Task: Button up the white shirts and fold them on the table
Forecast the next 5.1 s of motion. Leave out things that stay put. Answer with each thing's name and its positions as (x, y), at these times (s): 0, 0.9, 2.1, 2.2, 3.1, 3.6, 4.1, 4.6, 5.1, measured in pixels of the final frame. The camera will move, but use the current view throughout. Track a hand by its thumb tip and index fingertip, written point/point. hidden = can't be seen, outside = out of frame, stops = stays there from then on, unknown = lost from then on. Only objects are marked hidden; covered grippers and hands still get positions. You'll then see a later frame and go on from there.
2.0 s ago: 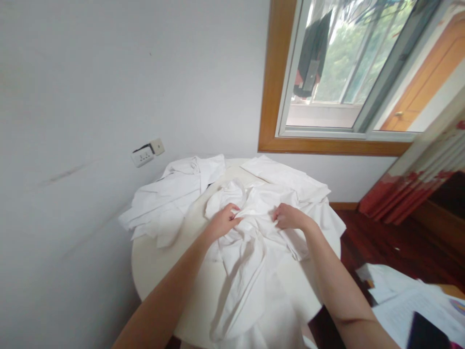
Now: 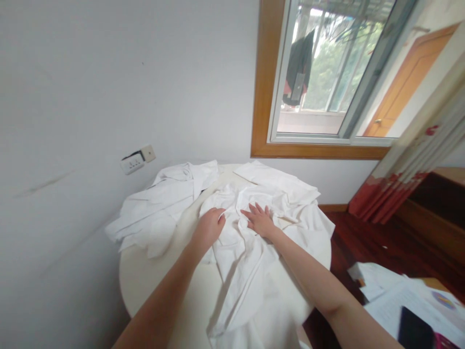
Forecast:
left hand: (223, 215)/(227, 212) (236, 222)/(239, 223) unknown
right hand: (245, 222)/(242, 211) (244, 212)/(247, 219) (251, 207)/(253, 215) (254, 206)/(254, 213) (255, 207)/(256, 213) (251, 219)/(244, 213) (249, 221)/(243, 217) (253, 220)/(248, 221) (247, 224)/(244, 211)

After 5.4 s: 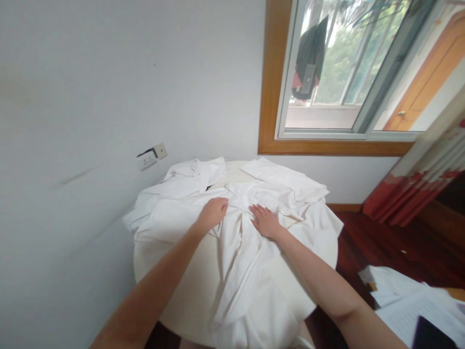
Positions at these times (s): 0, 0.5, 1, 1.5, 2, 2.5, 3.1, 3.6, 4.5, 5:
left hand: (226, 204)/(228, 201) (226, 217)/(223, 203) (228, 219)/(225, 206) (238, 205)/(240, 201) (242, 206)/(239, 195) (233, 187)/(234, 185) (232, 192)/(238, 187) (235, 190)/(235, 190) (243, 191)/(240, 190) (245, 184)/(243, 184)
right hand: (251, 220)/(250, 208) (256, 225)/(254, 209) (263, 227)/(256, 213) (253, 207)/(250, 199) (252, 217)/(250, 206) (252, 212)/(250, 208) (252, 212)/(249, 207) (252, 212)/(249, 207) (254, 208)/(252, 209) (258, 202)/(255, 200)

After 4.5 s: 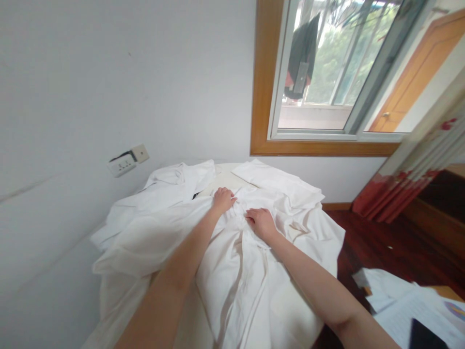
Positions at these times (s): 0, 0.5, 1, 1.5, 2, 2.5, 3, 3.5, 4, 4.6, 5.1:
white button-up shirt: (247, 253) (247, 254) (247, 254) (247, 255) (245, 263) (246, 265) (246, 269) (245, 273) (247, 275) (242, 275) (241, 267)
left hand: (236, 199)/(232, 197) (238, 191)/(236, 191) (236, 189)/(236, 191) (228, 199)/(231, 193) (231, 231)/(233, 221) (228, 248)/(242, 237) (226, 246)/(236, 239) (235, 269)/(242, 256) (232, 272)/(238, 262) (236, 238)/(242, 228) (238, 244)/(241, 230)
right hand: (248, 219)/(246, 220) (252, 212)/(249, 210) (251, 218)/(246, 215) (249, 220)/(244, 220) (255, 217)/(252, 216) (263, 247)/(256, 230) (262, 238)/(256, 229) (248, 253)/(249, 249) (254, 248)/(254, 249) (247, 269)/(241, 269) (263, 231)/(268, 215)

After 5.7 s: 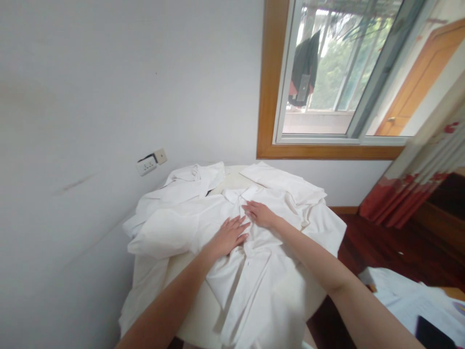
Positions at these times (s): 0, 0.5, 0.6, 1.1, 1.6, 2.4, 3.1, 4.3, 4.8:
left hand: (247, 236)/(251, 225) (245, 232)/(248, 222) (237, 220)/(239, 214) (225, 217)/(224, 206) (222, 221)/(223, 209) (234, 215)/(232, 204) (238, 222)/(239, 212) (233, 217)/(235, 214) (229, 201)/(231, 197)
right hand: (250, 213)/(244, 207) (243, 211)/(241, 203) (244, 210)/(242, 204) (254, 209)/(257, 199) (256, 208)/(258, 199) (242, 217)/(242, 206) (244, 219)/(245, 214) (251, 222)/(248, 225) (254, 214)/(252, 208)

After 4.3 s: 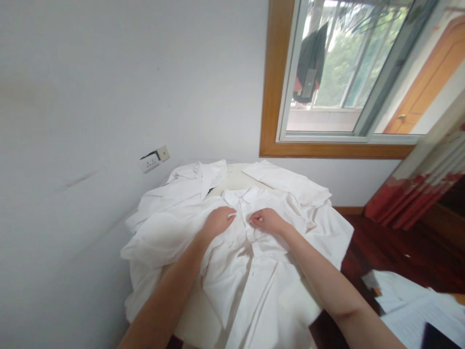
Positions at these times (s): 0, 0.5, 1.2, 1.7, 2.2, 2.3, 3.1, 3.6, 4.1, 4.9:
left hand: (235, 216)/(237, 213) (231, 199)/(233, 196) (253, 196)/(257, 190) (256, 196)/(256, 189) (229, 196)/(233, 190) (231, 200)/(233, 194) (236, 206)/(239, 202) (242, 200)/(240, 200) stops
right hand: (253, 221)/(250, 224) (255, 213)/(253, 207) (259, 200)/(259, 195) (260, 201)/(267, 193) (264, 201)/(267, 196) (265, 200)/(266, 196) (248, 202)/(247, 203) (250, 201)/(247, 200) (246, 201)/(243, 200) (246, 202)/(242, 202)

